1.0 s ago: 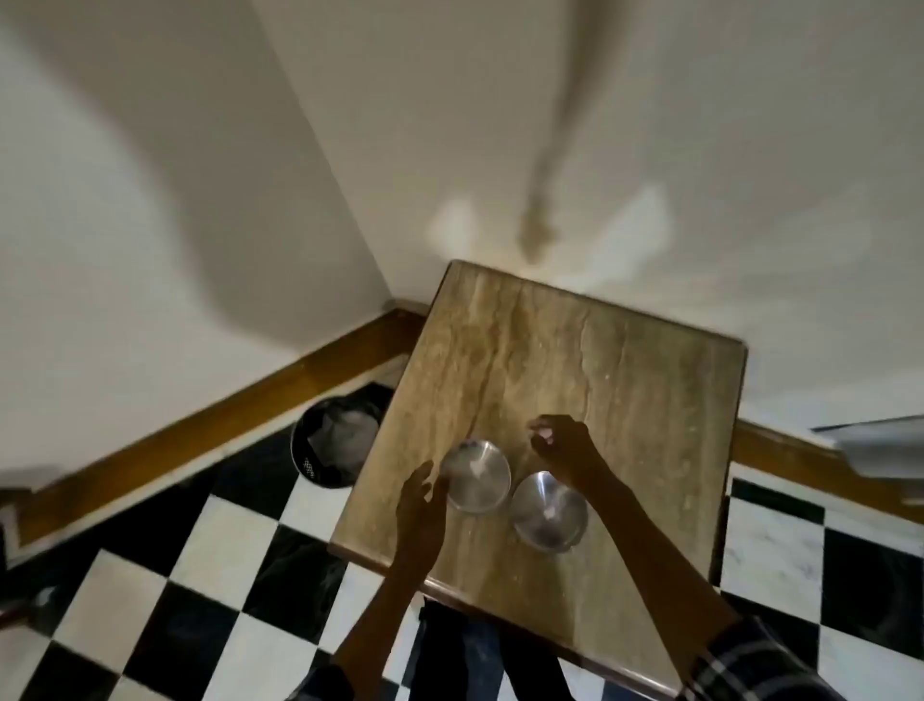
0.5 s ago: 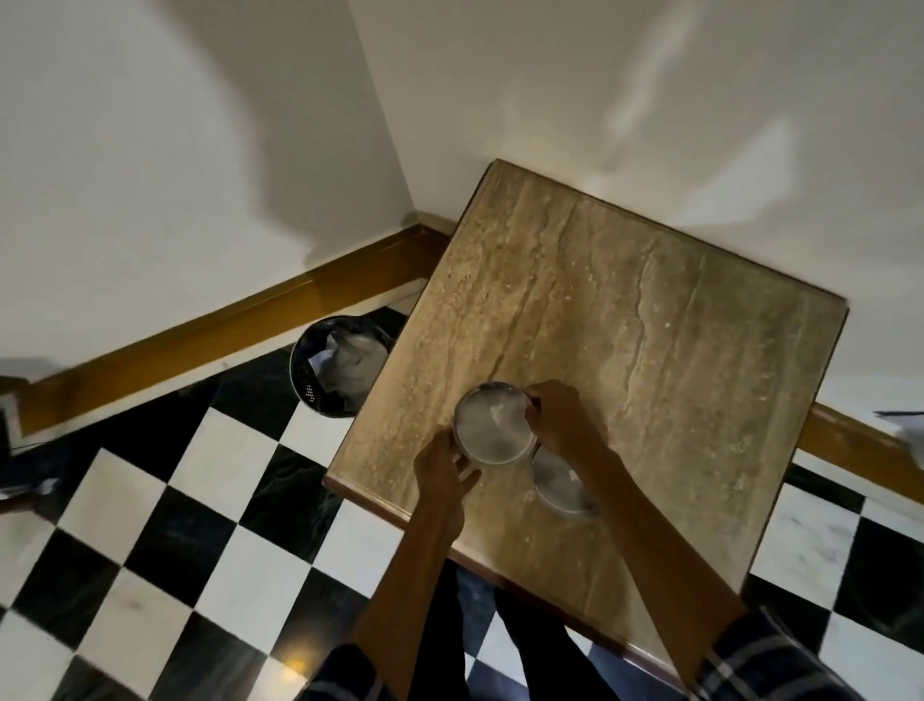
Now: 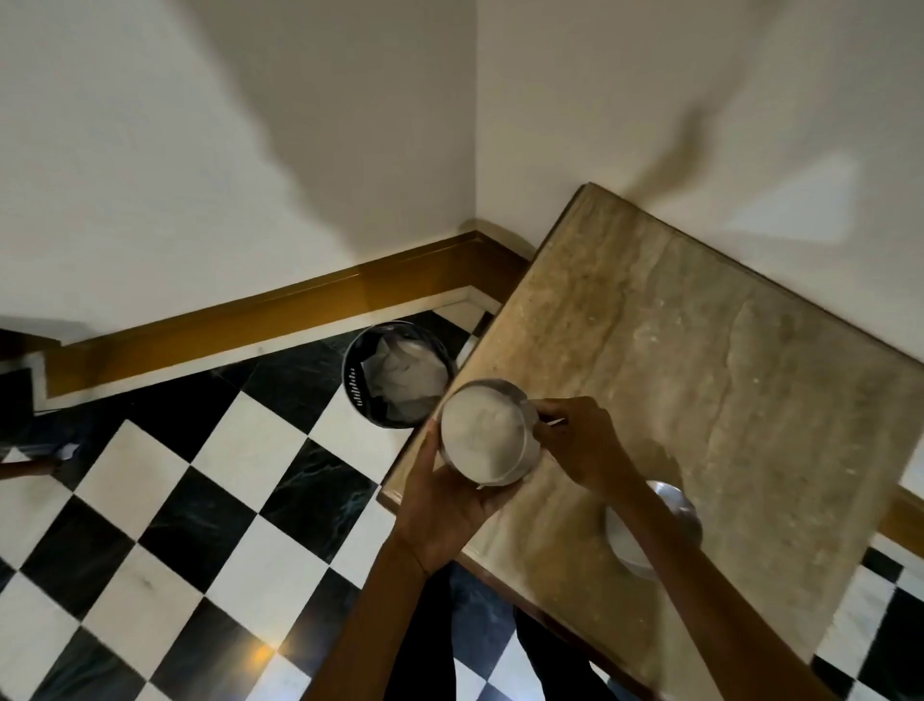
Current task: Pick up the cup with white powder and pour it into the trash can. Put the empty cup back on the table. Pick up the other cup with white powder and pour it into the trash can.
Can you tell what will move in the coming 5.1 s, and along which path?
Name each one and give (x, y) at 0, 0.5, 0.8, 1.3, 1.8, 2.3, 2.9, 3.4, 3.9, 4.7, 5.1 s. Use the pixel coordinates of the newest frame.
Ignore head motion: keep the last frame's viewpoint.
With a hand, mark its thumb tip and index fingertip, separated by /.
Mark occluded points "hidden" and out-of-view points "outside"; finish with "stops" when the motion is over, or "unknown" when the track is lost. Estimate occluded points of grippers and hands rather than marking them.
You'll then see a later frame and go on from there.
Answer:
steel cup: (489, 431) (384, 358) (398, 364) (388, 359) (393, 363) (387, 367) (390, 369) (446, 370) (638, 352) (679, 318) (679, 318)
left hand: (447, 425)/(495, 435) (377, 344)/(394, 358) (418, 386)/(374, 338) (404, 397)/(375, 338) (404, 404)/(377, 338) (399, 405)/(374, 336) (399, 407)/(368, 344) (411, 339)/(442, 344) (629, 313)/(620, 317) (625, 401)/(632, 399) unknown
right hand: (525, 417)/(519, 428) (429, 348)/(415, 335) (403, 354)/(404, 339) (352, 424)/(363, 364) (354, 425)/(371, 367) (354, 414)/(370, 362) (353, 419)/(363, 368) (466, 357)/(459, 345) (670, 369)/(673, 344) (726, 468)/(721, 454) (691, 543)/(682, 509)

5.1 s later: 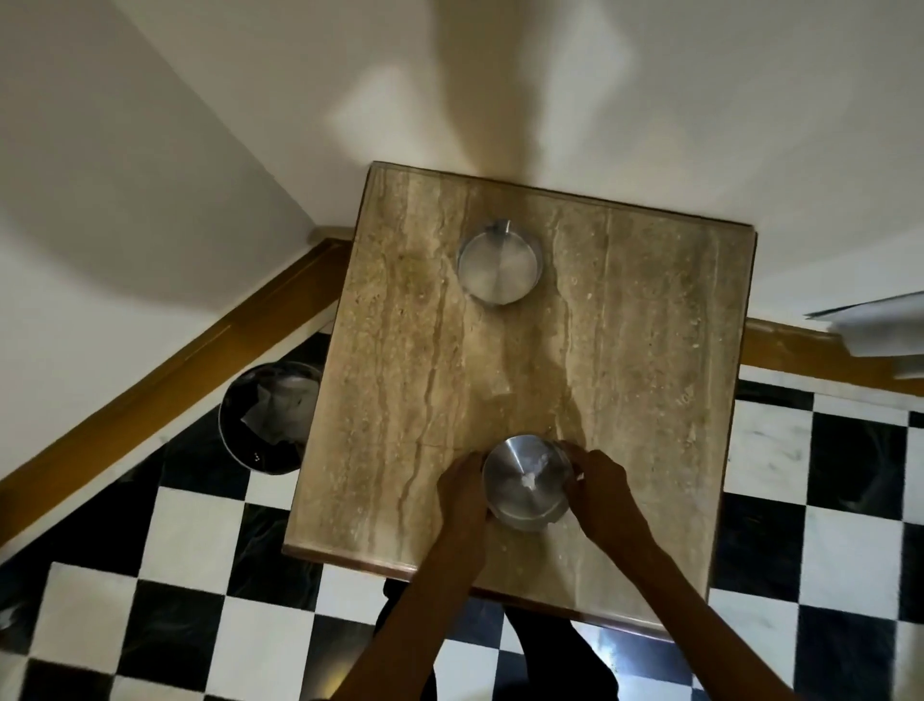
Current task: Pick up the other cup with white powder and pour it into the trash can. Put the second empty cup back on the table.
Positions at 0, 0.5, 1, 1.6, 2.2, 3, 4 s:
steel cup: (527, 481) (336, 461) (243, 405) (234, 415) (232, 415) (246, 406) (586, 319)
right hand: (570, 474)/(558, 444) (369, 427)/(354, 410) (239, 383)/(239, 361) (204, 474)/(205, 404) (207, 491)/(207, 417) (249, 398)/(257, 368) (624, 337)/(617, 344)

